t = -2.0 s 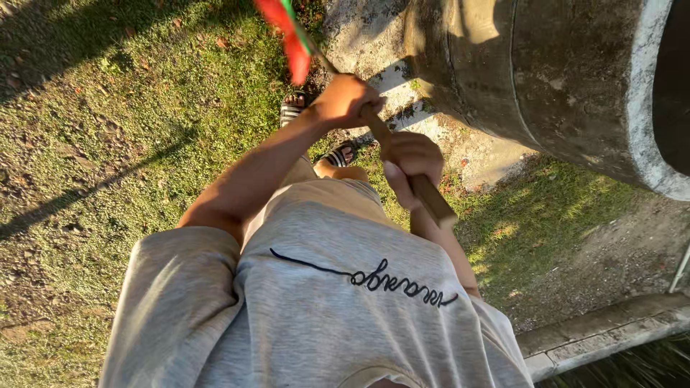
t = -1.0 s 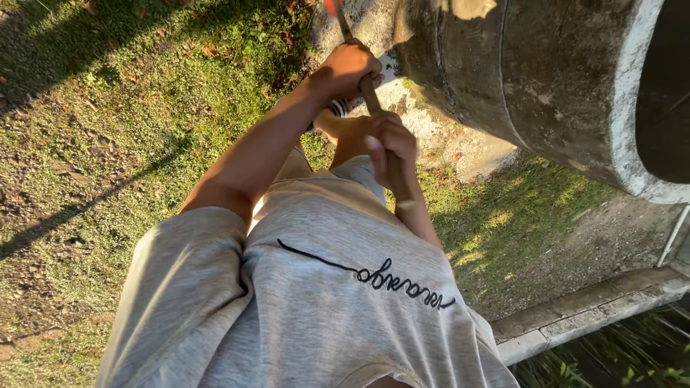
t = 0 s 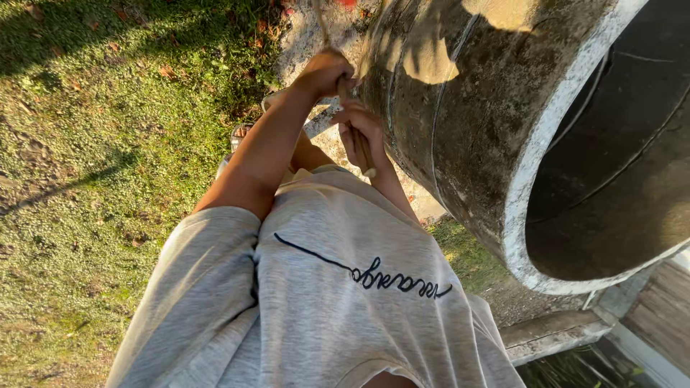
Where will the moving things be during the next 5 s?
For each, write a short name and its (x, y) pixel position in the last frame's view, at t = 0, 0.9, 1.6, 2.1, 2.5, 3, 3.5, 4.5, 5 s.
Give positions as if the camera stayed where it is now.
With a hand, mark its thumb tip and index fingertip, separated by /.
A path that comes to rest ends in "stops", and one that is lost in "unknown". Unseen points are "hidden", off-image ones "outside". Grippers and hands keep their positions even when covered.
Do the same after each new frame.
red-bristled broom with wooden handle: (322, 29) (218, 103) (317, 4) outside outside outside outside outside outside
left hand: (358, 82)/(341, 85) (271, 135)/(274, 126) (368, 81)/(344, 76) outside outside outside outside outside outside
right hand: (342, 121)/(337, 116) (288, 178)/(287, 180) (316, 168)/(330, 170) outside unknown

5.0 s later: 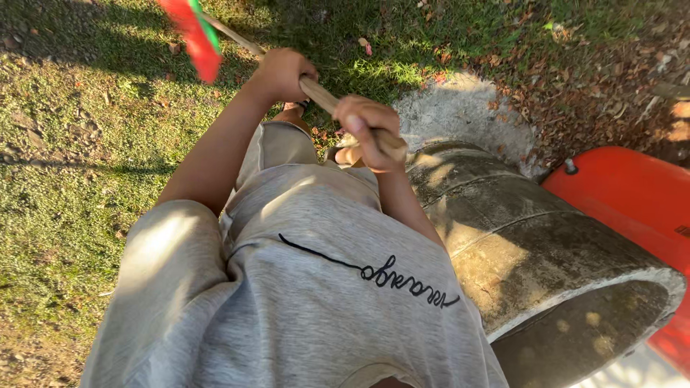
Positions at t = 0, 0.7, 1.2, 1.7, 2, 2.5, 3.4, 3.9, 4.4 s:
red-bristled broom with wooden handle: (239, 39) outside outside outside outside outside hidden outside hidden
left hand: (315, 93)/(312, 84) (352, 34)/(333, 38) outside outside outside outside outside outside outside
right hand: (351, 124)/(355, 135) (315, 78)/(325, 82) outside outside outside outside unknown

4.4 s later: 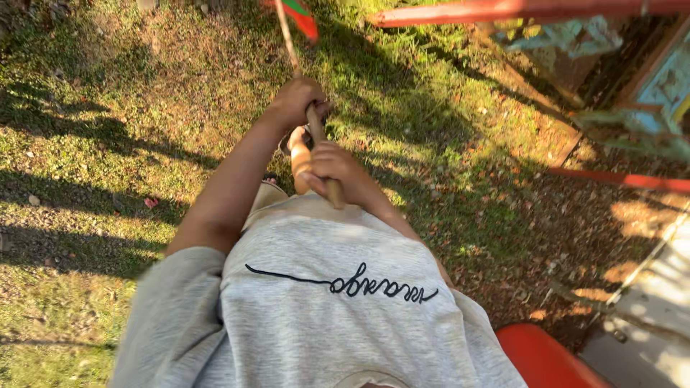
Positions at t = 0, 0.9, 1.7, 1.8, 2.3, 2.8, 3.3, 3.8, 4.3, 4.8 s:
red-bristled broom with wooden handle: (290, 47) outside outside outside outside outside outside outside outside hidden
left hand: (321, 109)/(313, 110) outside outside outside outside outside outside outside outside outside
right hand: (302, 177)/(313, 179) (313, 2)/(333, 13) outside outside outside outside outside outside outside unknown

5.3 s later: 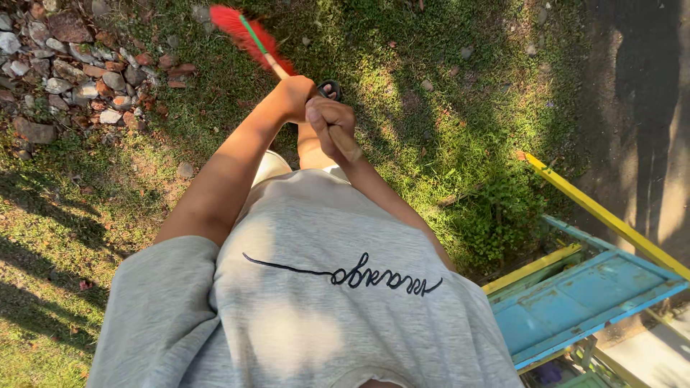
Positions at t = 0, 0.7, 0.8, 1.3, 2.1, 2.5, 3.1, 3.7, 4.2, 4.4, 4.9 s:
red-bristled broom with wooden handle: (278, 70) outside outside outside outside outside outside outside outside outside outside
left hand: (321, 111)/(314, 107) (385, 64)/(380, 60) (385, 62)/(379, 59) (360, 49)/(361, 45) (375, 15)/(374, 13) outside outside outside outside outside outside
right hand: (308, 111)/(320, 128) (370, 51)/(380, 63) (384, 44)/(393, 57) (335, 33)/(350, 40) outside outside outside outside outside outside unknown

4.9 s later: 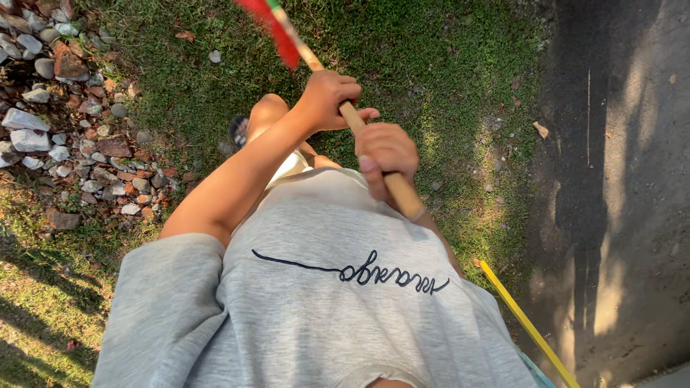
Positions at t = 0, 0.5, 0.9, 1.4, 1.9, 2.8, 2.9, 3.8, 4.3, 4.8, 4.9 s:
red-bristled broom with wooden handle: (306, 54) (280, 38) (227, 10) outside outside outside outside outside outside outside outside
left hand: (369, 115)/(337, 105) (308, 96)/(309, 90) (313, 74)/(310, 65) (277, 38)/(269, 39) (214, 22)/(204, 15) (147, 16)/(148, 10) outside outside outside outside outside
right hand: (358, 154)/(364, 162) (299, 116)/(309, 124) (302, 94)/(308, 103) (182, 52)/(207, 70) outside outside/(24, 21) outside outside unknown

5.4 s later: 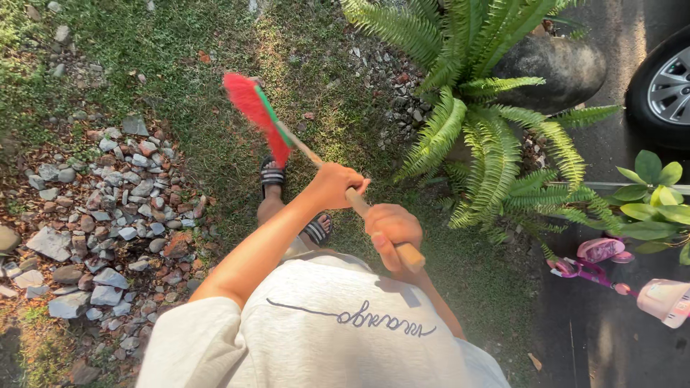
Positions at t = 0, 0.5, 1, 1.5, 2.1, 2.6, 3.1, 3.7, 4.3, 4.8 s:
red-bristled broom with wooden handle: (307, 152) (237, 109) (239, 40) (243, 85) (239, 15) (187, 76) outside outside outside outside
left hand: (362, 188)/(350, 190) (278, 154)/(277, 148) (312, 104)/(301, 106) (282, 135)/(286, 127) (298, 76)/(286, 83) (260, 114)/(257, 111) (297, 47)/(284, 55) (295, 4)/(288, 8) outside outside
right hand: (370, 231)/(377, 240) (255, 147)/(269, 154) (289, 84)/(298, 98) (246, 103)/(260, 119) (247, 76)/(263, 90) (230, 81)/(240, 97) (241, 38)/(264, 52) outside outside outside

